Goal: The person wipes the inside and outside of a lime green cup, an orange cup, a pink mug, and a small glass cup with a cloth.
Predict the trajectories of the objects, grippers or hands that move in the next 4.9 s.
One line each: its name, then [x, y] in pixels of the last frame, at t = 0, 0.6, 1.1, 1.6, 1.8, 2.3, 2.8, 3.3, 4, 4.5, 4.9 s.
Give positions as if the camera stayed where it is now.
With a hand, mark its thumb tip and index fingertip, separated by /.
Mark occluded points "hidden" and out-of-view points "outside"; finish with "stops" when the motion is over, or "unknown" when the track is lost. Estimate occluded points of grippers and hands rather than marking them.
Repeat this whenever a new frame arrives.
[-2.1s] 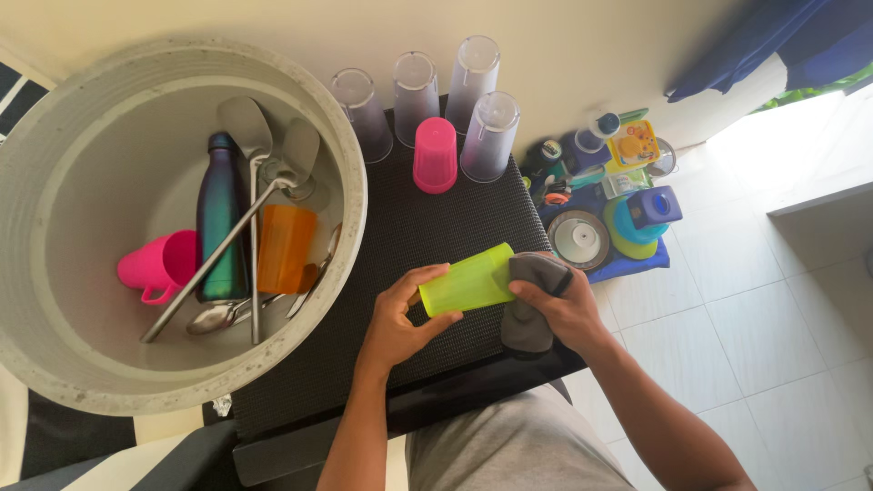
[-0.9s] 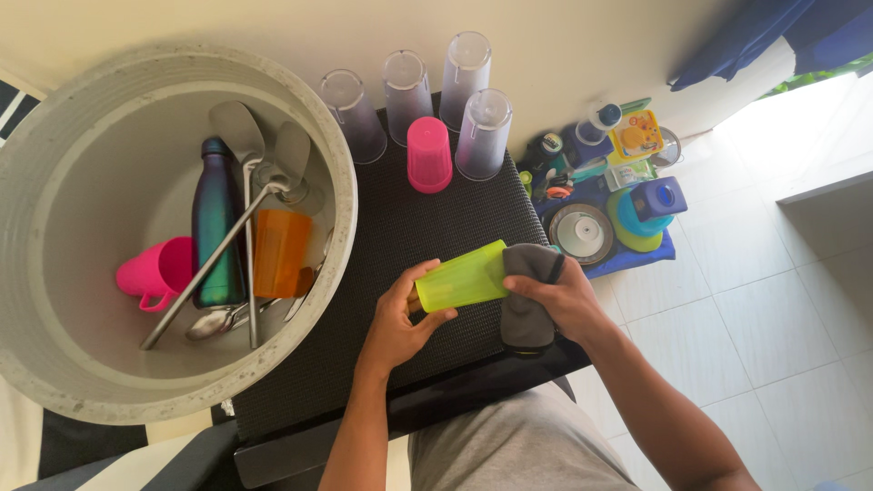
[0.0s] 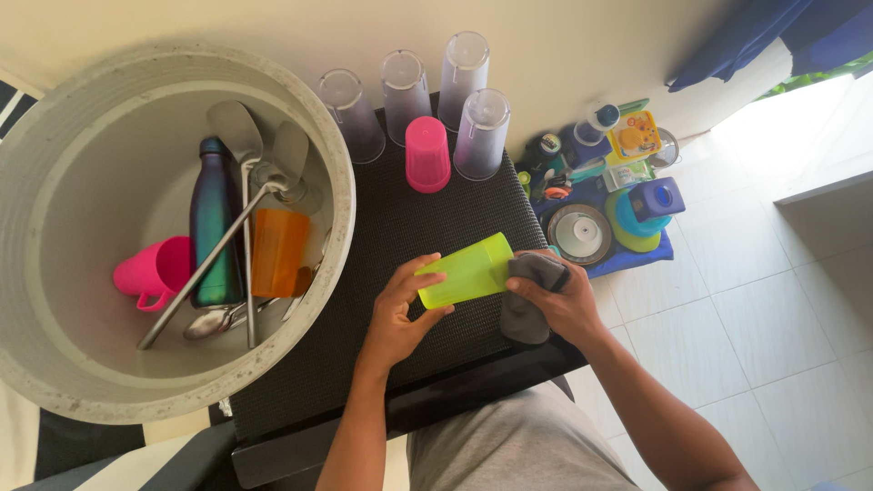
lime green plastic cup: [465, 271] [461, 280] [461, 277] [465, 276] [465, 276] [455, 280] [466, 276] [463, 280] [437, 291] [460, 285] [454, 287]
grey cloth: [529, 296] [526, 301] [524, 302] [530, 296] [530, 296] [521, 304] [528, 299] [525, 303] [514, 303] [533, 285] [490, 302]
left hand: [452, 310]/[447, 277] [441, 300]/[435, 271] [433, 295]/[427, 251] [456, 312]/[461, 296] [456, 310]/[455, 278] [424, 278]/[429, 266] [455, 318]/[453, 294] [450, 308]/[440, 272] [438, 315]/[412, 259] [479, 310]/[463, 246] [483, 311]/[464, 253]
right hand: [509, 284]/[512, 263] [501, 303]/[508, 266] [506, 283]/[506, 268] [514, 271]/[512, 257] [511, 277]/[511, 261] [496, 301]/[502, 276] [515, 272]/[513, 266] [505, 291]/[509, 267] [516, 293]/[508, 264] [566, 286]/[540, 236] [494, 321]/[479, 274]

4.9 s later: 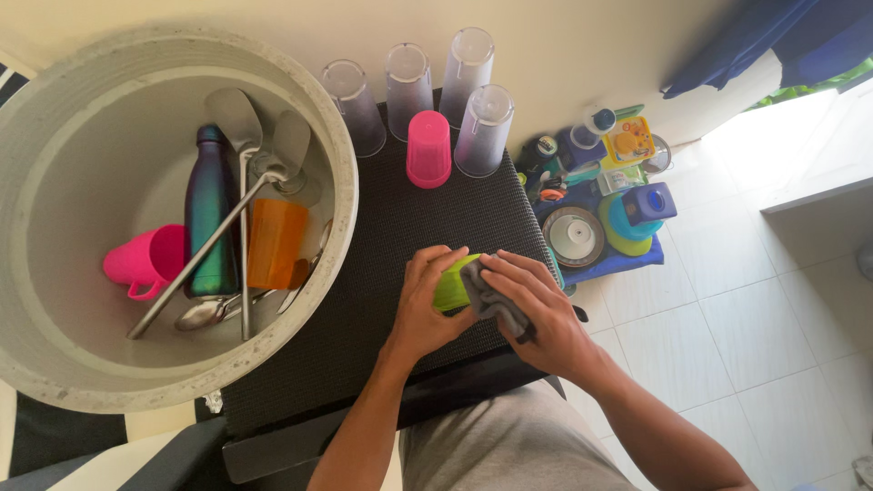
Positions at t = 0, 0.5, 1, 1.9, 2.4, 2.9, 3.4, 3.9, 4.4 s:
lime green plastic cup: [454, 284] [459, 280] [454, 285] [451, 279] [451, 278] [453, 275] [447, 273] [450, 265] [446, 266]
grey cloth: [491, 299] [505, 301] [493, 297] [493, 297] [491, 297] [485, 309] [498, 282] [468, 310] [509, 272]
left hand: [483, 308]/[465, 249] [480, 305]/[466, 253] [476, 311]/[471, 258] [470, 304]/[458, 254] [470, 304]/[459, 252] [471, 303]/[463, 252] [466, 297]/[448, 246] [464, 290]/[448, 243] [467, 286]/[444, 243]
right hand: [494, 318]/[481, 270] [524, 325]/[494, 280] [509, 320]/[479, 271] [511, 324]/[480, 270] [511, 323]/[477, 272] [494, 328]/[462, 283] [511, 298]/[487, 251] [486, 335]/[453, 284] [518, 272]/[507, 231]

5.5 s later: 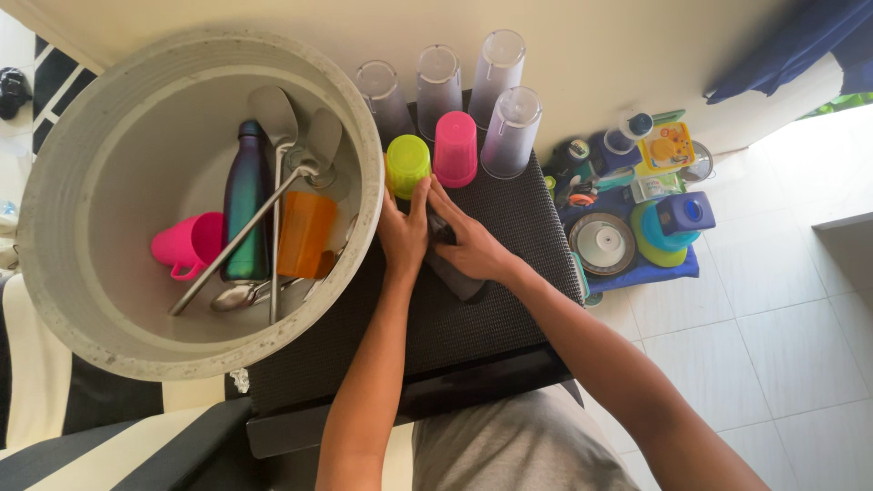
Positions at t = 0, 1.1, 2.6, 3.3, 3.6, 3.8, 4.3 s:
grey cloth: [453, 266] [473, 264] [503, 267] [525, 258] [535, 262] [528, 282] [495, 344]
orange plastic cup: [307, 235] [307, 235] [305, 219] [289, 233] [401, 253] [432, 241] [468, 262]
left hand: [425, 180]/[384, 154] [440, 229]/[395, 201] [318, 248]/[263, 224] [281, 280]/[211, 215] [367, 263]/[341, 179] [387, 229]/[381, 172] [426, 245]/[426, 188]
right hand: [442, 248]/[429, 178] [471, 244]/[461, 219] [530, 258]/[517, 241] [569, 257]/[542, 239] [569, 300]/[542, 263] [538, 332]/[532, 270] [468, 362]/[474, 293]

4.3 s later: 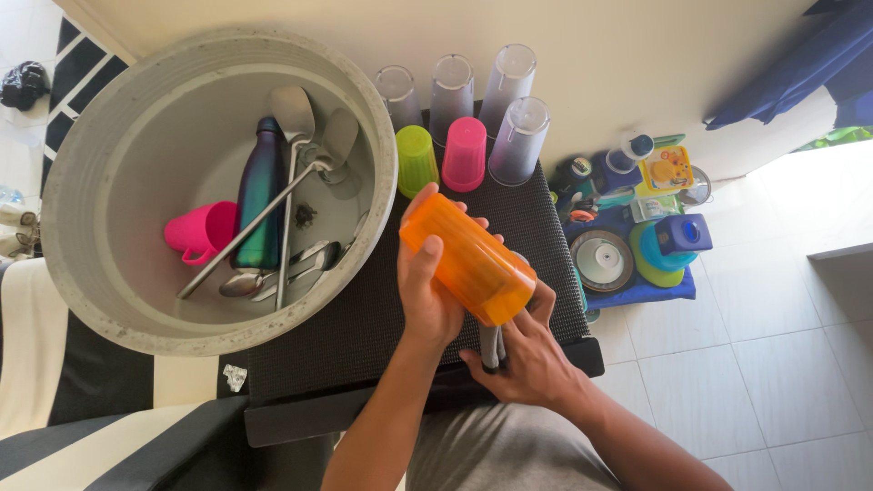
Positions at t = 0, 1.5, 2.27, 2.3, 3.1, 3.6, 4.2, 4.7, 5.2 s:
orange plastic cup: [468, 259] [480, 289] [477, 279] [478, 281] [474, 279] [489, 266] [470, 286] [466, 277] [467, 286]
left hand: [429, 240]/[431, 188] [462, 265]/[480, 212] [476, 249]/[456, 215] [475, 250]/[458, 215] [478, 248]/[455, 218] [438, 245]/[451, 218] [448, 265]/[461, 224] [459, 253]/[454, 228] [441, 261]/[462, 224]
right hand: [464, 360]/[473, 293] [477, 377]/[471, 350] [482, 350]/[470, 327] [483, 353]/[470, 330] [488, 342]/[480, 323] [495, 343]/[484, 315] [481, 355]/[469, 317] [481, 340]/[464, 314] [474, 358]/[460, 337]

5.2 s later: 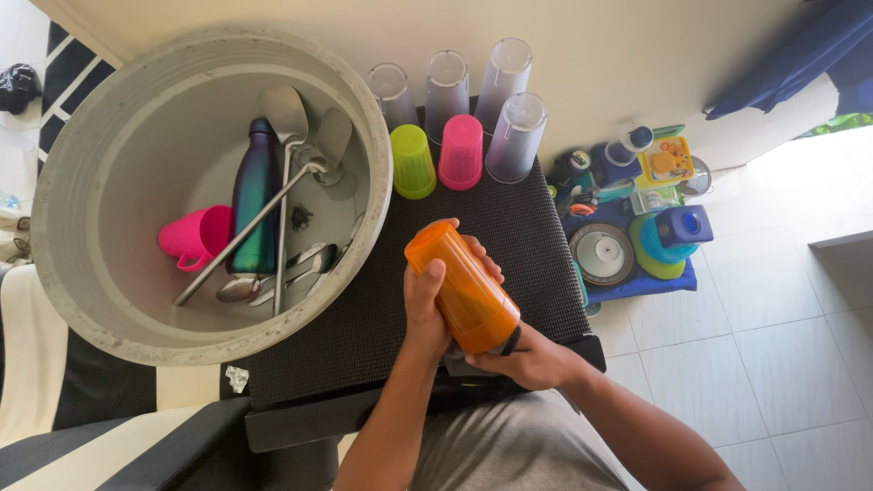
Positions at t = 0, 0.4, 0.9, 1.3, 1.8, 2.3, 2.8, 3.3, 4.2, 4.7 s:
left hand: [435, 261]/[457, 222] [456, 244]/[453, 224] [448, 246]/[452, 227] [435, 254]/[459, 220] [456, 240]/[446, 226] [424, 257]/[450, 225] [438, 269]/[451, 227] [458, 254]/[442, 225] [458, 255]/[456, 223] [472, 250]/[451, 222]
right hand: [472, 357]/[457, 337] [484, 332]/[471, 304] [474, 341]/[454, 306] [473, 351]/[461, 325] [488, 330]/[477, 308] [493, 350]/[476, 336] [487, 365]/[471, 343] [495, 334]/[480, 310] [490, 356]/[473, 327] [489, 337]/[475, 316]

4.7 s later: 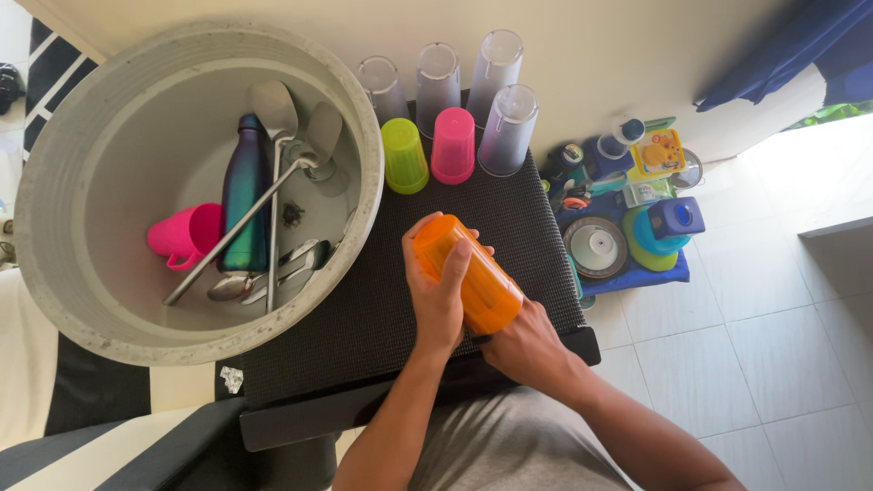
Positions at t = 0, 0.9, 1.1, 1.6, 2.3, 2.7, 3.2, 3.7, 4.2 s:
grey cloth: [494, 342] [489, 337] [490, 334] [494, 326] [483, 344] [486, 352] [491, 363] [490, 356] [490, 348]
orange plastic cup: [468, 273] [461, 275] [459, 269] [459, 266] [455, 279] [453, 275] [459, 291] [461, 279] [459, 283]
left hand: [465, 245]/[444, 218] [446, 242]/[441, 218] [451, 236]/[432, 216] [411, 244]/[432, 223] [443, 257]/[443, 228] [445, 253]/[432, 225] [433, 273]/[443, 226] [455, 255]/[442, 230] [439, 258]/[450, 237]
right hand: [485, 333]/[470, 312] [475, 338]/[460, 313] [487, 323]/[472, 295] [470, 336]/[461, 311] [476, 341]/[464, 315] [480, 336]/[460, 305] [477, 366]/[460, 337] [487, 338]/[473, 307] [471, 357]/[456, 333]

